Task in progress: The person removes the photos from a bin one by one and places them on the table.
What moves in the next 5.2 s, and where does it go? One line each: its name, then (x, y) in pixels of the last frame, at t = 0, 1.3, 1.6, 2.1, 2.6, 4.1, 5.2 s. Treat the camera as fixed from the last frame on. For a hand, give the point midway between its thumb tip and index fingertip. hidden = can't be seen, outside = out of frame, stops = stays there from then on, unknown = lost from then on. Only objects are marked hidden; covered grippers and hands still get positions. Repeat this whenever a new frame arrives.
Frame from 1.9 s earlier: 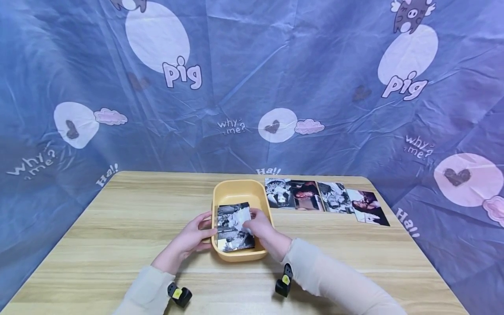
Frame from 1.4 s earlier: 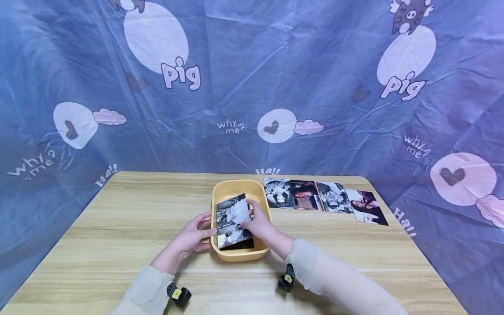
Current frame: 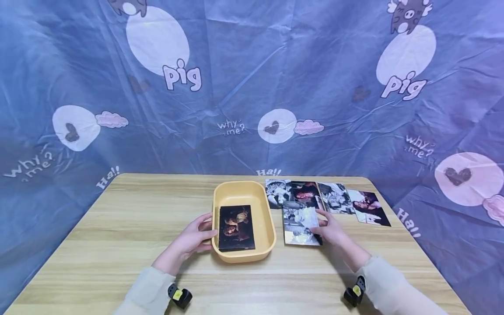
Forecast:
dark photo with golden-lit figures: (236, 227) (236, 227) (236, 227) (236, 227) (235, 227) (235, 223) (240, 211)
right hand: (320, 222) (310, 205) (286, 196) (254, 209) (250, 218) (252, 216) (259, 205)

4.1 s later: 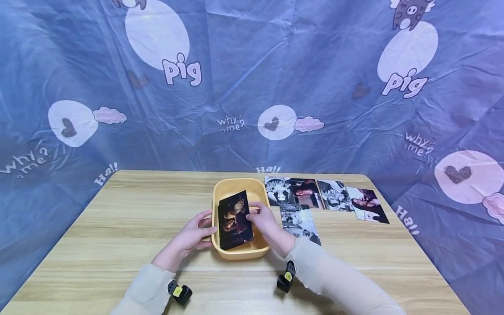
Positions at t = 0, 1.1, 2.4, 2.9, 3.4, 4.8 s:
dark photo with golden-lit figures: (235, 220) (240, 209) hidden (334, 221) (331, 226) (331, 226)
right hand: (251, 213) (259, 202) unknown

